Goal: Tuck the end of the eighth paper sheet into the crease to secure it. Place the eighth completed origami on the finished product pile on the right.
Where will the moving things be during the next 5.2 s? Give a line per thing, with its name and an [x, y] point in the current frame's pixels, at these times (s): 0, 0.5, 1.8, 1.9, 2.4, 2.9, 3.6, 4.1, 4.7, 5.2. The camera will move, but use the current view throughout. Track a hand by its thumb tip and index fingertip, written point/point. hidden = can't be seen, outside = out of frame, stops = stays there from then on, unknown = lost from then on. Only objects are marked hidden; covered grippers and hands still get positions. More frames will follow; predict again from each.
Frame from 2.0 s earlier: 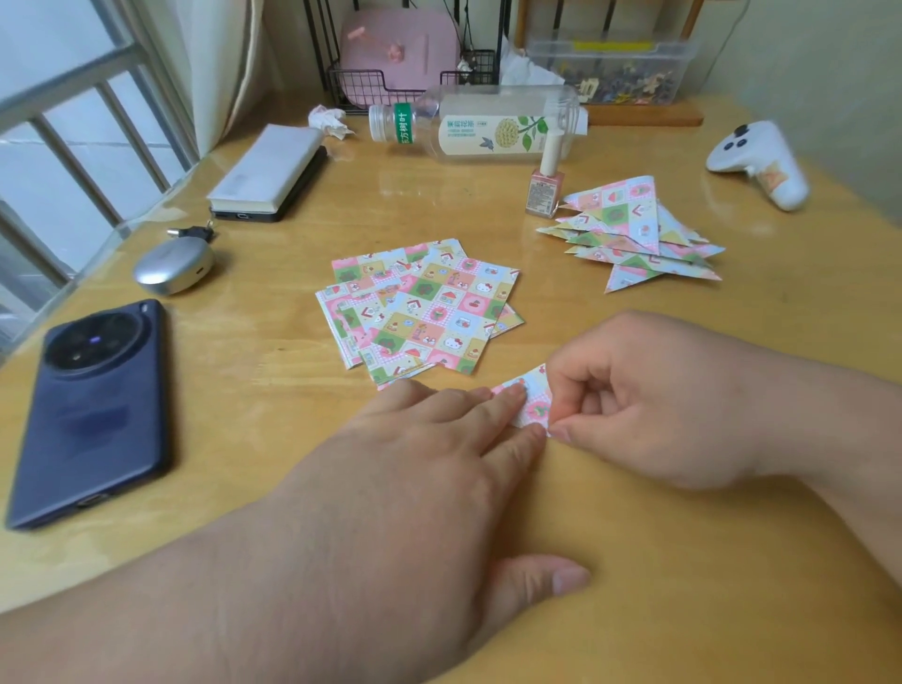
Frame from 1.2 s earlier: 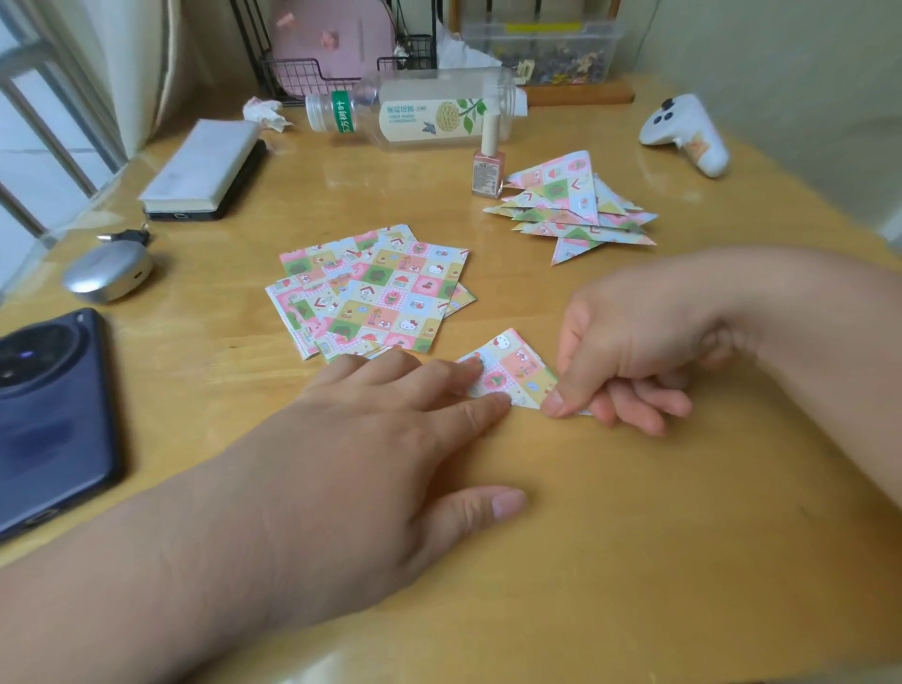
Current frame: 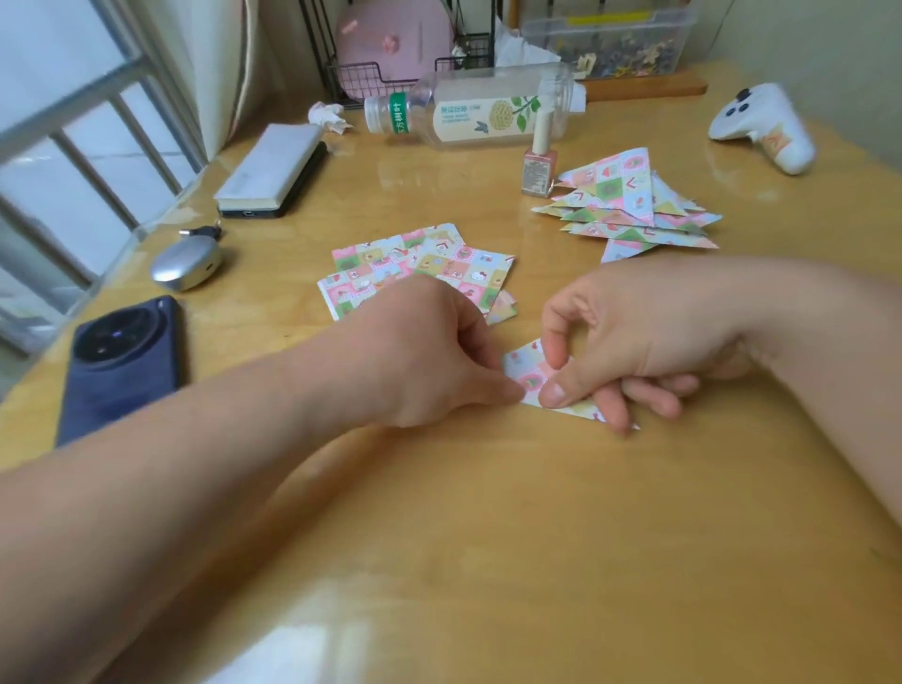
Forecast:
folded patterned paper triangle: [543, 378] [536, 377] [565, 344] [556, 292] [545, 270] [464, 375] [629, 136] [615, 182] stops
patterned paper sheet with white back: [448, 282] [470, 324] [466, 331] [466, 331] [466, 331] [466, 331] [466, 331] [480, 298] [454, 304] [486, 276]
left hand: [527, 386]/[490, 383] [461, 394]/[436, 396] [521, 339]/[496, 347] [519, 296]/[494, 314] [504, 288]/[497, 276] [539, 303]/[518, 295] [504, 323]/[492, 284] [505, 331]/[498, 272] [501, 334]/[434, 257] [485, 270]/[443, 183]
right hand: [541, 400]/[555, 367] [547, 400]/[558, 368] [518, 356]/[526, 304] [534, 324]/[543, 307] [586, 291]/[551, 250] [517, 308]/[492, 297] [704, 137]/[705, 141] [604, 233]/[633, 235] [478, 318]/[499, 255] [524, 273]/[518, 244]

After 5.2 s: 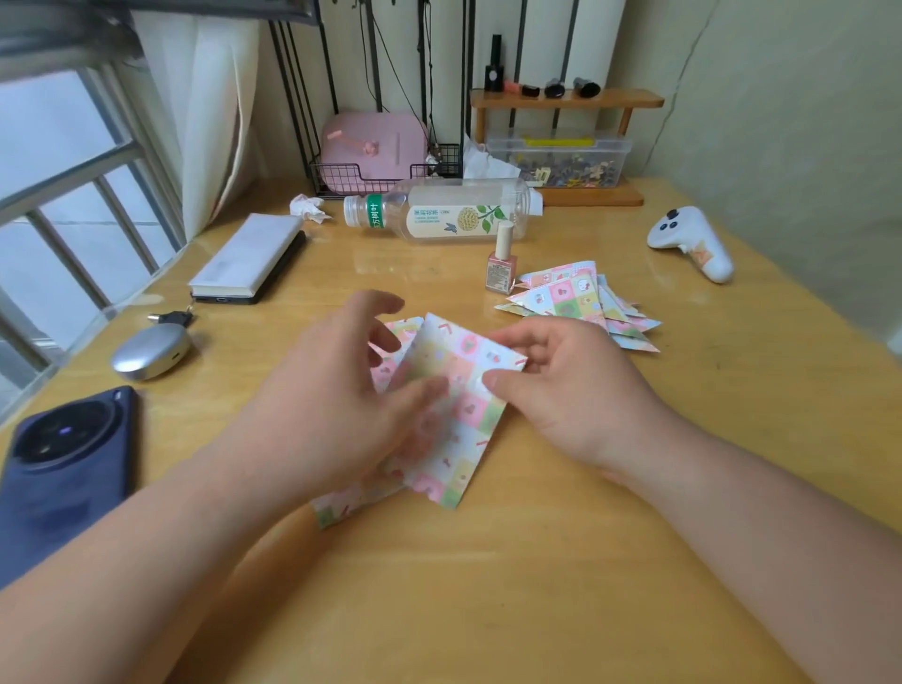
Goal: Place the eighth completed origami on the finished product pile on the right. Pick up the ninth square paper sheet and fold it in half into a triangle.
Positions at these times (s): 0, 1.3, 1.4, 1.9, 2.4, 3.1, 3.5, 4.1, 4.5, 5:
patterned paper sheet with white back: [447, 406] [509, 428] [522, 452] [497, 439] [469, 391] [532, 470] [516, 495] [533, 513] [535, 523] [541, 522]
left hand: [449, 379]/[412, 297] [456, 360]/[446, 311] [466, 416]/[468, 348] [477, 410]/[458, 386] [456, 361]/[442, 385] [460, 451]/[448, 465] [464, 516]/[436, 511] [509, 505]/[461, 499] [512, 522]/[453, 512] [512, 532]/[449, 514]
right hand: [487, 376]/[480, 351] [569, 378]/[560, 368] [596, 382]/[570, 372] [543, 381]/[549, 376] [539, 354]/[546, 355] [524, 392]/[515, 392] [519, 464]/[515, 444] [549, 496]/[515, 448] [552, 499]/[515, 450] [557, 505]/[513, 446]

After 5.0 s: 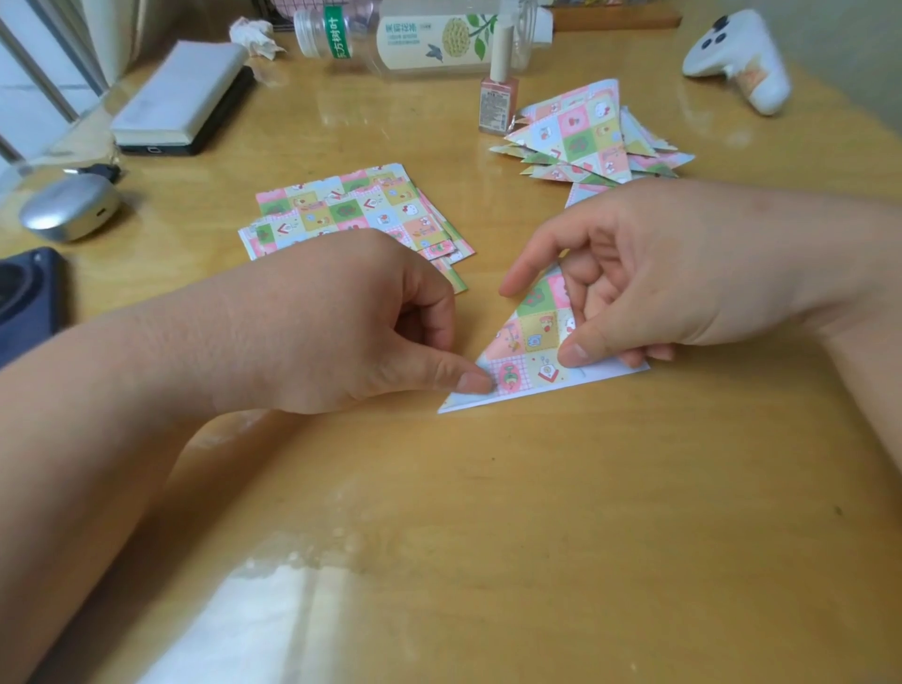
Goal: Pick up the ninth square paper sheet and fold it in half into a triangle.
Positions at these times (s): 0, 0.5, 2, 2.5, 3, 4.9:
left hand: [504, 381]/[430, 367] [507, 384]/[434, 370] [500, 410]/[386, 352] unknown
right hand: [558, 359]/[508, 296] [561, 361]/[504, 293] [562, 355]/[504, 286] [565, 356]/[505, 287] [563, 360]/[502, 285] [555, 391]/[527, 423]

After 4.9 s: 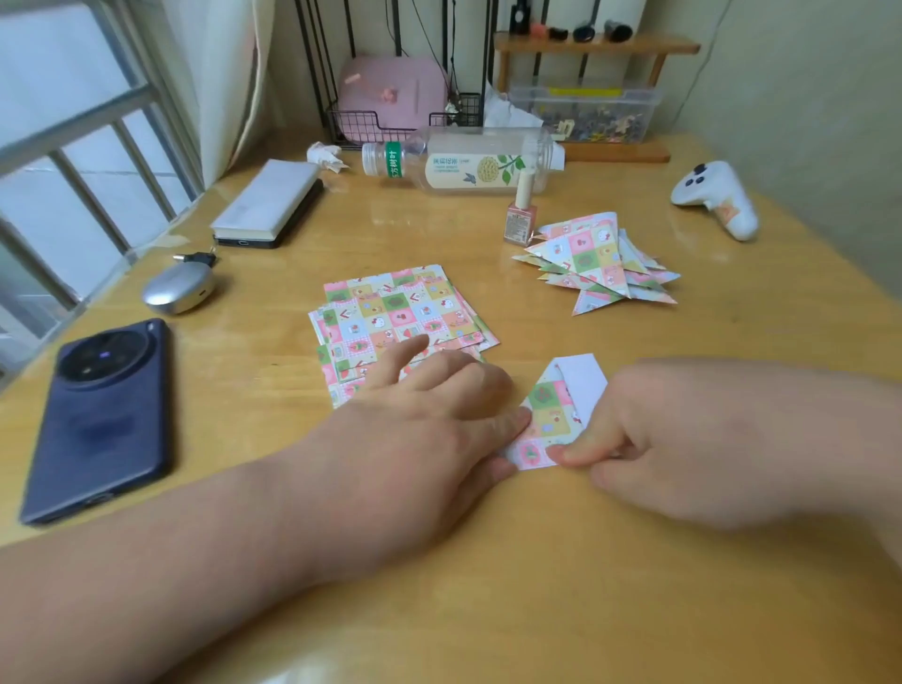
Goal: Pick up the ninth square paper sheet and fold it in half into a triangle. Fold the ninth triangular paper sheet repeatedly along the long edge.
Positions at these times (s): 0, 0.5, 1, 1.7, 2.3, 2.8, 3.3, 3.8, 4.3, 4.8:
patterned paper sheet with white back: [554, 417] [567, 426] [559, 392] [536, 403] [522, 395] [518, 389] [537, 358] [566, 381] [519, 395] [502, 466]
left hand: [513, 449]/[519, 414] [536, 424]/[531, 420] [532, 341]/[526, 367] [500, 351]/[506, 379] [499, 344]/[504, 364] [490, 338]/[496, 364] [483, 320]/[481, 346] [436, 266]/[442, 289] [503, 363]/[496, 342] [492, 373]/[478, 395]
right hand: [564, 466]/[541, 491] [526, 417]/[543, 384] [544, 345]/[543, 350] [534, 353]/[524, 367] [497, 360]/[509, 376] [509, 332]/[539, 369] [540, 310]/[560, 348] [552, 336]/[579, 363] [559, 345]/[558, 345] [510, 374]/[517, 367]

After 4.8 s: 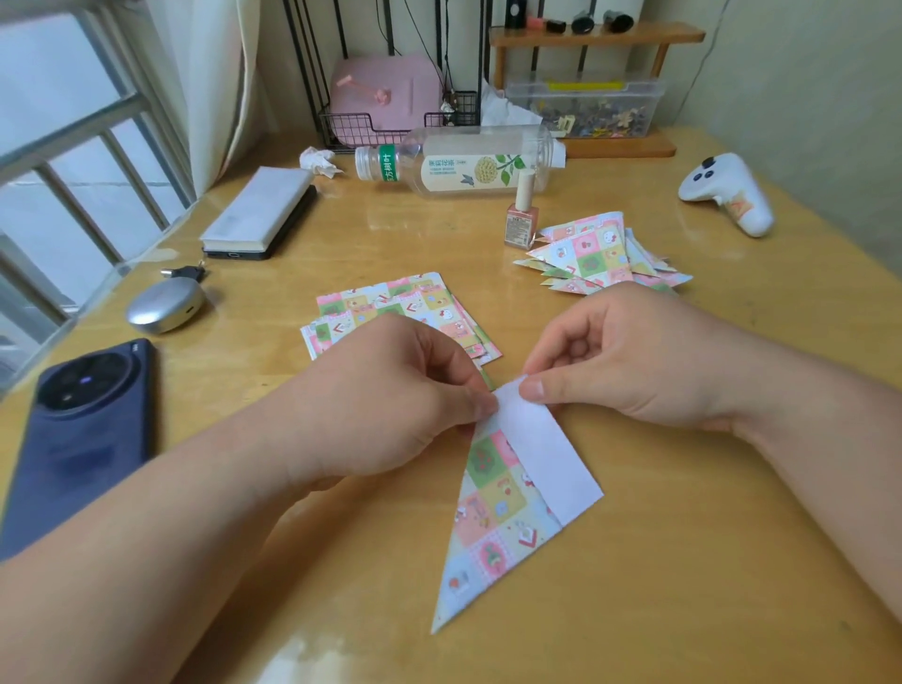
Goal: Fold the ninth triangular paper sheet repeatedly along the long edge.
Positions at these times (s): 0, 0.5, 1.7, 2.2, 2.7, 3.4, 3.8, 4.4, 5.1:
patterned paper sheet with white back: [507, 494] [531, 497] [560, 503] [579, 508] stops
left hand: [494, 393]/[481, 417] [486, 403]/[481, 415] [484, 417]/[480, 435] [518, 450]/[490, 445] [505, 457]/[495, 445] stops
right hand: [514, 393]/[522, 385] [508, 398]/[505, 405] [498, 390]/[516, 415] [502, 435]/[505, 417] [509, 439]/[515, 431] [512, 442]/[510, 428] [517, 441]/[509, 426] stops

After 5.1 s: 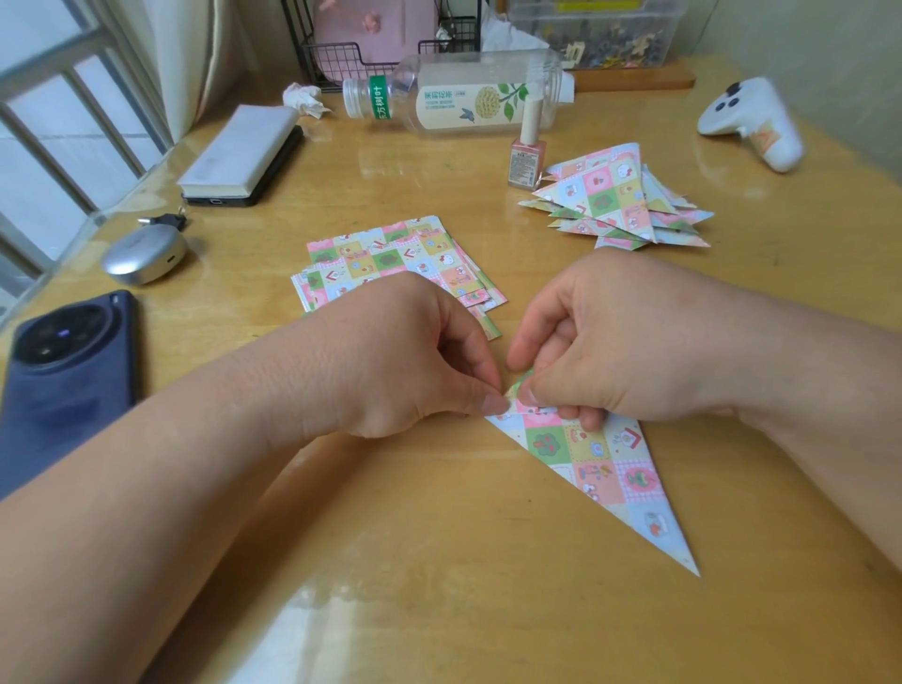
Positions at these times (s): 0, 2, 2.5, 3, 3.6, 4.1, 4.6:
patterned paper sheet with white back: [593, 456] [595, 456] [595, 455] [593, 452] [587, 468] [541, 414] [530, 439]
left hand: [515, 398]/[501, 394] [514, 415]/[528, 399] [530, 406]/[536, 392] [543, 408]/[532, 395] [531, 405]/[513, 379] [496, 332]/[485, 353] [481, 352]/[483, 374]

